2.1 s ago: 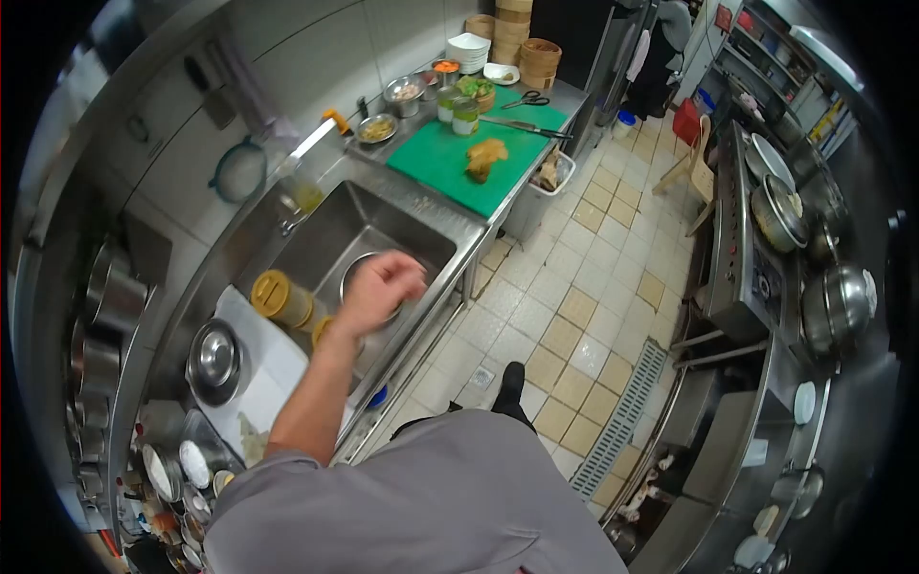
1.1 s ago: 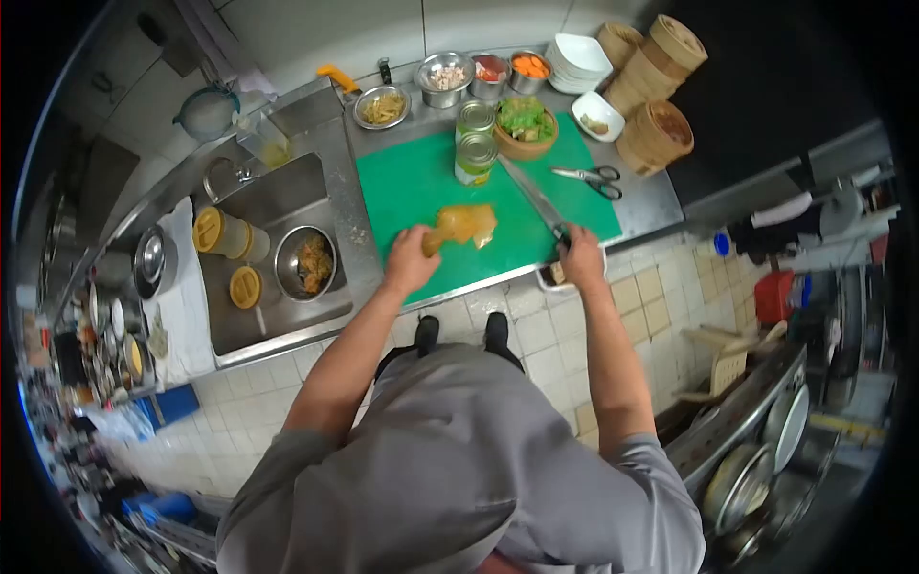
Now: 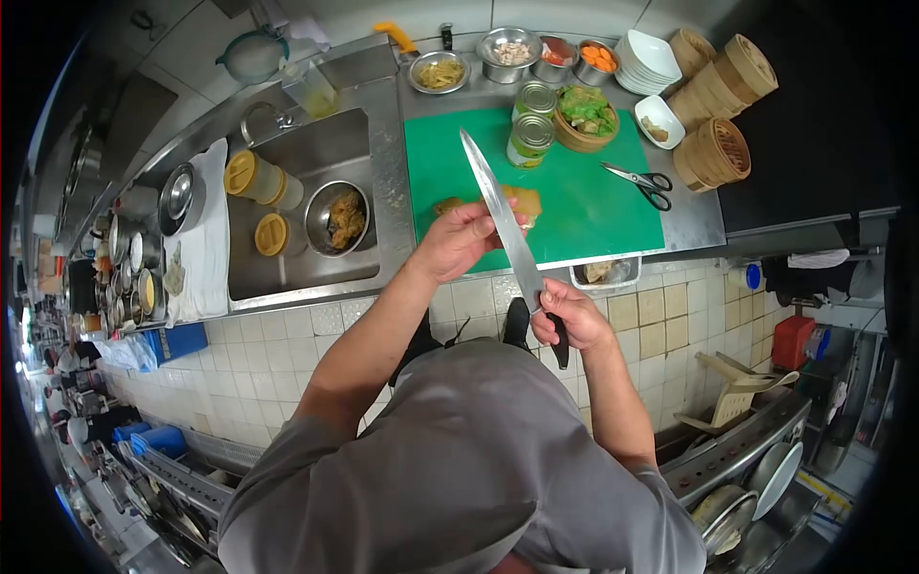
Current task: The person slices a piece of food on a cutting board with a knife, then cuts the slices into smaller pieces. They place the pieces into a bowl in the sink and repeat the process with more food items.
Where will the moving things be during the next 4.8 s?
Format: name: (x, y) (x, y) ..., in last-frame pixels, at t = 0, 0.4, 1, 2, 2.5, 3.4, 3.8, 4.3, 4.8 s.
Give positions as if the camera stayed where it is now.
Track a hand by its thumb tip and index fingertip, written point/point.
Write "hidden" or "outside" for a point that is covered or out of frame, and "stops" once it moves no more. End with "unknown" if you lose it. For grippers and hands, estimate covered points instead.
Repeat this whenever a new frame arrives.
long kitchen knife with black handle: (513, 241) (521, 242) (521, 240) (502, 232) (520, 178) (502, 169) (520, 175) (513, 244) (503, 250)
chunk of yellow-brown pickled vegetable: (448, 208) (448, 208) (482, 209) (479, 208) (480, 202) (469, 190) (473, 196) (480, 207) (479, 205)
tin can with green label: (530, 141) (530, 141) (530, 141) (530, 141) (530, 141) (507, 72) (511, 81) stops
left hand: (486, 215)/(515, 198) (436, 214)/(435, 192) (472, 224)/(471, 189) (471, 207)/(470, 193) stops
right hand: (543, 287)/(526, 289) (543, 286)/(527, 284) (544, 281)/(550, 277) (528, 273)/(532, 265) (559, 194)/(550, 173) (499, 74)/(521, 58) (569, 194)/(554, 166) (540, 295)/(540, 281) (536, 319)/(537, 303)

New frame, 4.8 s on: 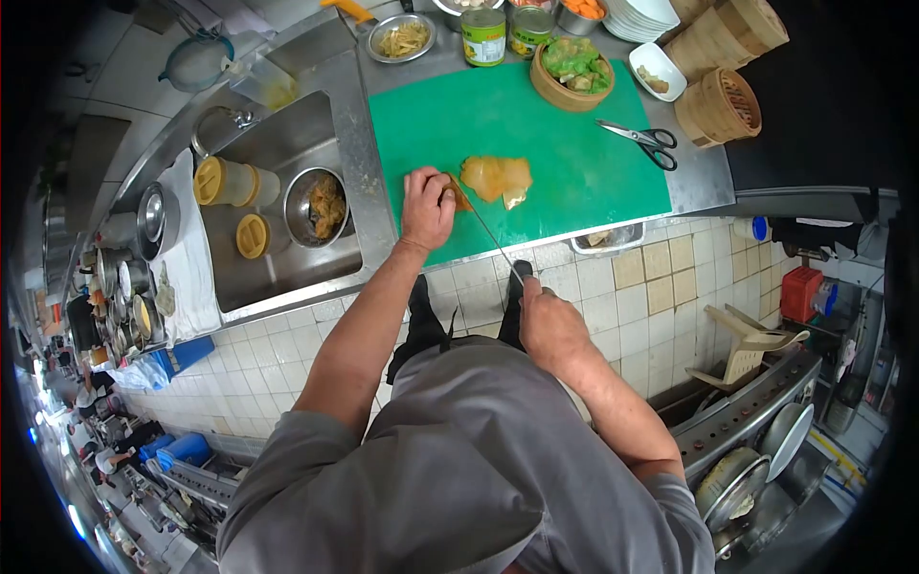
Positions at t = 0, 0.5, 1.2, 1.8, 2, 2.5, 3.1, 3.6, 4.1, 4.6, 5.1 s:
long kitchen knife with black handle: (491, 237) (478, 217) (476, 210) (460, 194) (460, 189) (479, 216) (482, 228) (465, 208) (468, 195) (484, 237) (474, 225)
right hand: (534, 312)/(534, 294) (510, 268)/(509, 256) (515, 270)/(516, 258) (491, 241)/(490, 230) (488, 235)/(488, 226) (513, 264)/(510, 250) (515, 282)/(513, 267) (498, 261)/(496, 246) (494, 248)/(497, 238) (523, 296)/(525, 282) (508, 284)/(506, 267)

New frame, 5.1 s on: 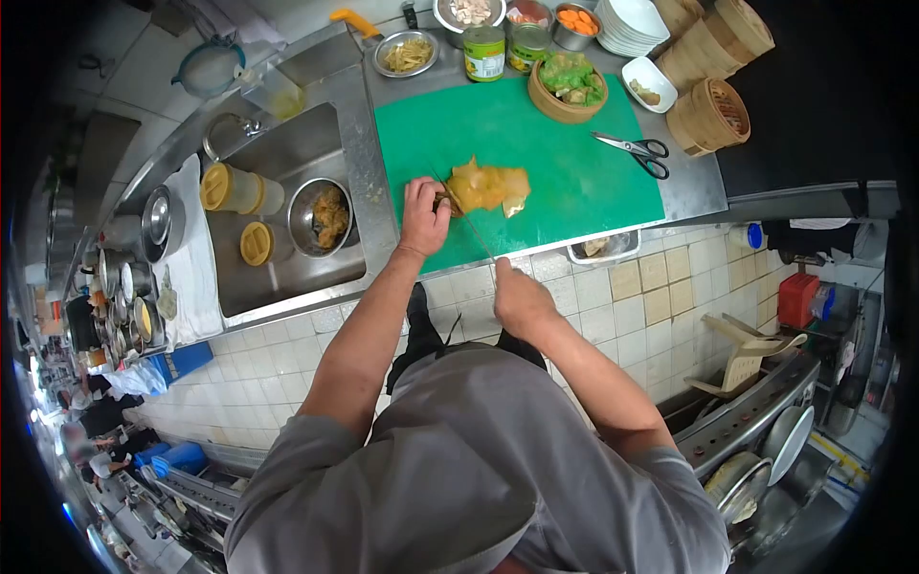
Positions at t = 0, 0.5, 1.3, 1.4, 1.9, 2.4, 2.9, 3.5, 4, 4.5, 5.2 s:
long kitchen knife with black handle: (475, 231) (472, 225) (478, 236) (465, 219) (460, 215) (475, 220) (480, 243) (472, 234) (469, 227) (476, 223) (475, 243)
right hand: (508, 287)/(506, 271) (499, 265)/(497, 256) (513, 290)/(510, 277) (497, 269)/(495, 257) (491, 262)/(489, 251) (506, 273)/(507, 262) (519, 297)/(520, 287) (507, 287)/(506, 274) (493, 265)/(493, 257) (509, 280)/(509, 268) (513, 297)/(510, 280)

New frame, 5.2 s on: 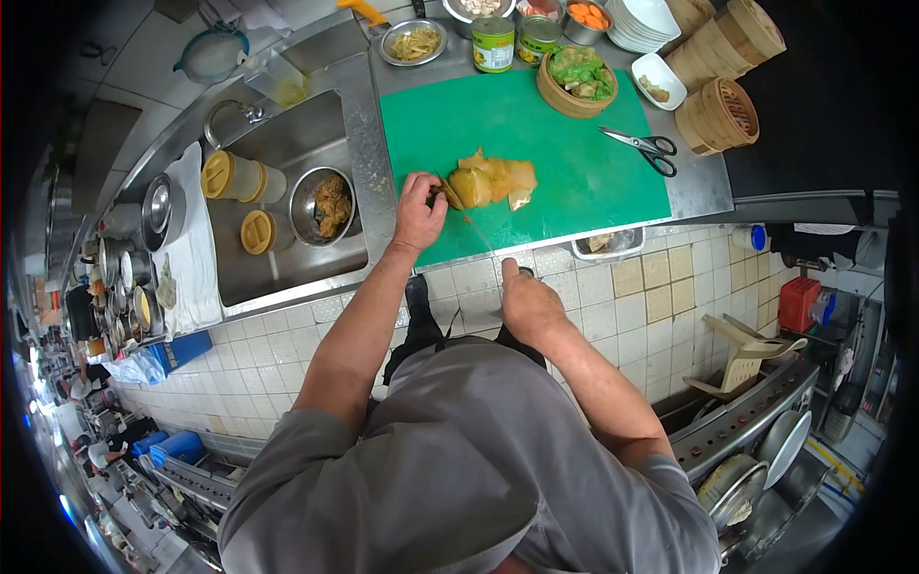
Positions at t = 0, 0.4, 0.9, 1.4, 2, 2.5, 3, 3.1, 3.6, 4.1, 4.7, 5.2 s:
long kitchen knife with black handle: (480, 235) (478, 232) (469, 221) (463, 212) (483, 229) (477, 233) (479, 234) (479, 234) (481, 237) (475, 229) (479, 236) (469, 217)
right hand: (517, 291)/(514, 274) (516, 290)/(514, 273) (503, 273)/(502, 259) (492, 257)/(492, 246) (519, 284)/(517, 269) (516, 291)/(514, 276) (513, 291)/(513, 276) (515, 292)/(514, 278) (519, 297)/(517, 281) (513, 288)/(511, 272) (516, 293)/(515, 280) (501, 268)/(500, 256)

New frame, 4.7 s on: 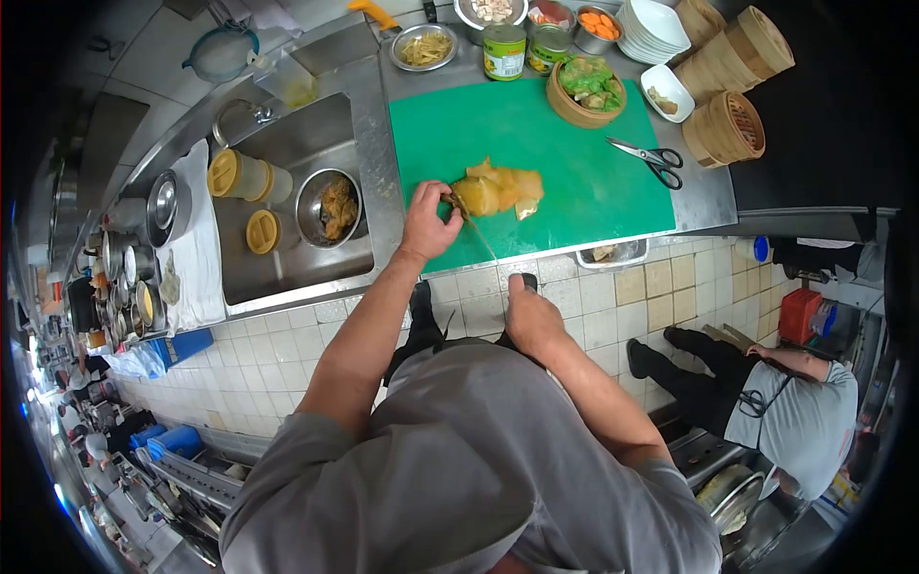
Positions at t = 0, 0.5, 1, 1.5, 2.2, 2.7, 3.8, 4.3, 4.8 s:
long kitchen knife with black handle: (485, 245) (475, 226) (484, 243) (474, 231) (477, 228) (472, 221) (489, 250) stops
right hand: (520, 302)/(520, 289) (507, 277)/(506, 265) (521, 302)/(520, 285) (501, 280)/(501, 267) (506, 275)/(504, 262) (502, 269)/(501, 258) (517, 304)/(522, 295) (513, 305)/(519, 297) (507, 299)/(513, 292)

